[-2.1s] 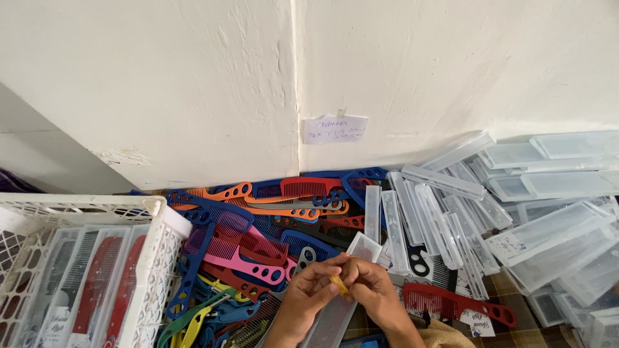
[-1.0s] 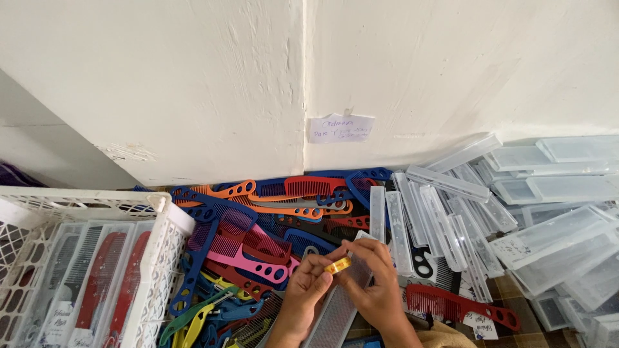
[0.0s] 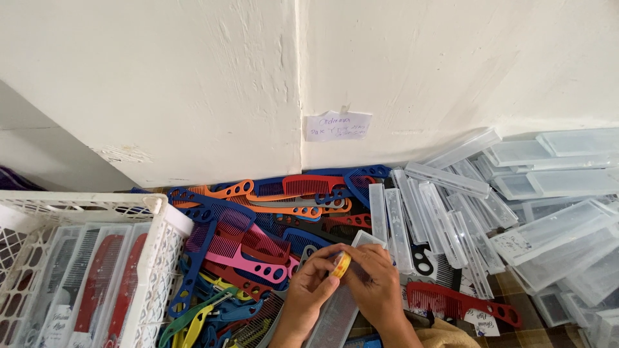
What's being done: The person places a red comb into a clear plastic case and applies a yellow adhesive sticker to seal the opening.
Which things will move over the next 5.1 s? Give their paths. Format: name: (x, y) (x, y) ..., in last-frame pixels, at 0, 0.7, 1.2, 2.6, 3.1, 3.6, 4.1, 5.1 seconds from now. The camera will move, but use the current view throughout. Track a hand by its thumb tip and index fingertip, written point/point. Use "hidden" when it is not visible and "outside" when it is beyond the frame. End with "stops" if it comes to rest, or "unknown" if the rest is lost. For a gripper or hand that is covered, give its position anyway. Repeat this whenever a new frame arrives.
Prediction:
right hand: (339, 264)/(341, 247) (342, 264)/(339, 250) (339, 263)/(338, 247) (339, 265)/(338, 249) (336, 267)/(334, 262) (338, 267)/(338, 258) (337, 266)/(335, 259) (338, 266)/(337, 254)

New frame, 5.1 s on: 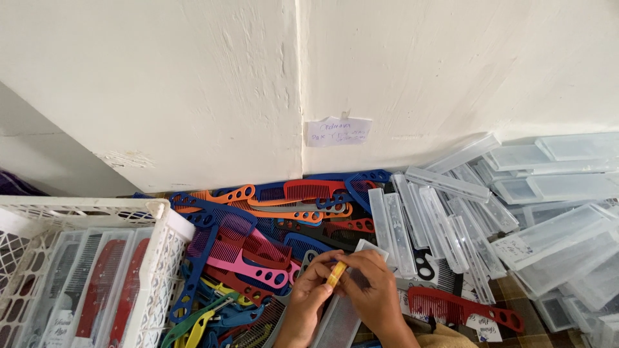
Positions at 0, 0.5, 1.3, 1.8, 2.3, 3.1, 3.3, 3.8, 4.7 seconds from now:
yellow tape roll: (337, 275) (335, 275) (330, 262) (334, 267) (345, 271) (338, 277) (339, 275) (336, 274) (334, 270)
left hand: (332, 279)/(336, 284) (330, 280)/(331, 286) (322, 272)/(333, 265) (327, 274)/(327, 268) (336, 280)/(346, 265) (334, 279)/(333, 277) (335, 280)/(335, 277) (334, 277)/(330, 278) (330, 275)/(335, 266)
right hand: (339, 271)/(338, 258) (337, 273)/(338, 264) (330, 279)/(332, 262) (337, 276)/(337, 259) (349, 264)/(345, 257) (341, 271)/(335, 264) (344, 268)/(339, 263) (341, 273)/(339, 272) (341, 270)/(336, 256)

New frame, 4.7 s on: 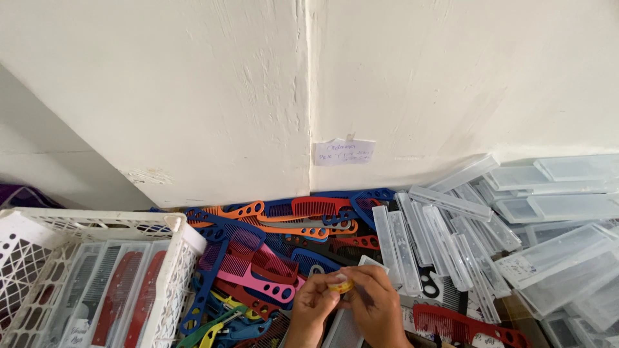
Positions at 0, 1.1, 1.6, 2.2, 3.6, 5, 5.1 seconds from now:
left hand: (336, 289)/(341, 281) (336, 294)/(338, 292) (338, 291)/(341, 292) (339, 291)/(341, 291) (341, 297)/(342, 295) stops

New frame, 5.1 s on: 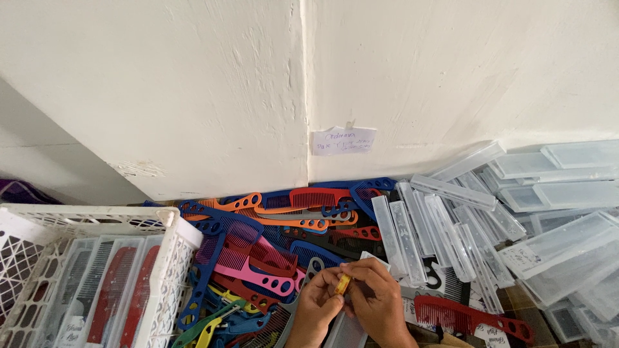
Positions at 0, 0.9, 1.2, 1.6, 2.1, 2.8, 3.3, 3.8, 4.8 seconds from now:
left hand: (344, 294)/(342, 289) (338, 293)/(341, 294) (339, 287)/(339, 290) (338, 287)/(334, 293) stops

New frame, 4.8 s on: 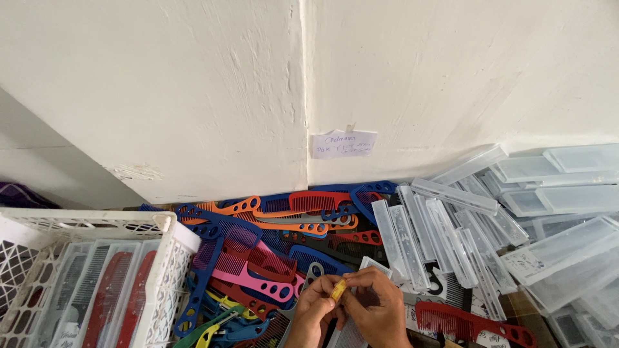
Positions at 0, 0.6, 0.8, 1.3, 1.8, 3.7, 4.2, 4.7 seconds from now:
yellow tape roll: (339, 290) (337, 291) (337, 292) (338, 294) (338, 294) (340, 304) (323, 309) (323, 309)
left hand: (335, 297)/(334, 300) (335, 300)/(333, 302) (336, 299)/(333, 303) (335, 301)/(332, 305) (335, 298)/(331, 304) outside unknown
right hand: (340, 289)/(346, 285) (339, 290)/(345, 287) (341, 288)/(346, 287) (340, 290)/(346, 288) (343, 289)/(348, 290) (353, 306)/(346, 298) outside unknown

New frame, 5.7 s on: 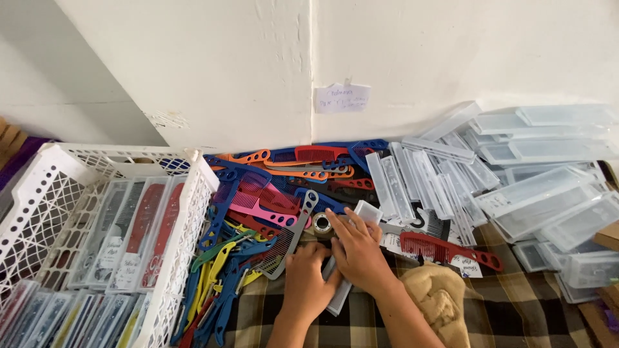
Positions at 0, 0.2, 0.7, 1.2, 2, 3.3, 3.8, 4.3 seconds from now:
yellow tape roll: (322, 224) (322, 224) (325, 228) (326, 228) (353, 220) (332, 236) stops
clear plastic case with red comb: (350, 257) (350, 257) (350, 257) (348, 260) (315, 238) (314, 240) (320, 238) (312, 236)
left hand: (343, 264)/(334, 256) (343, 268)/(333, 260) (341, 268)/(333, 259) (341, 266)/(333, 262) (314, 246)/(320, 236) (324, 242)/(323, 233) (328, 244)/(330, 233) (321, 240)/(323, 230)
right hand: (333, 239)/(327, 211) (334, 242)/(326, 214) (329, 242)/(320, 231) (332, 240)/(330, 237) (359, 221)/(358, 215) (328, 241)/(333, 245) (332, 238)/(336, 240) (342, 240)/(337, 225)

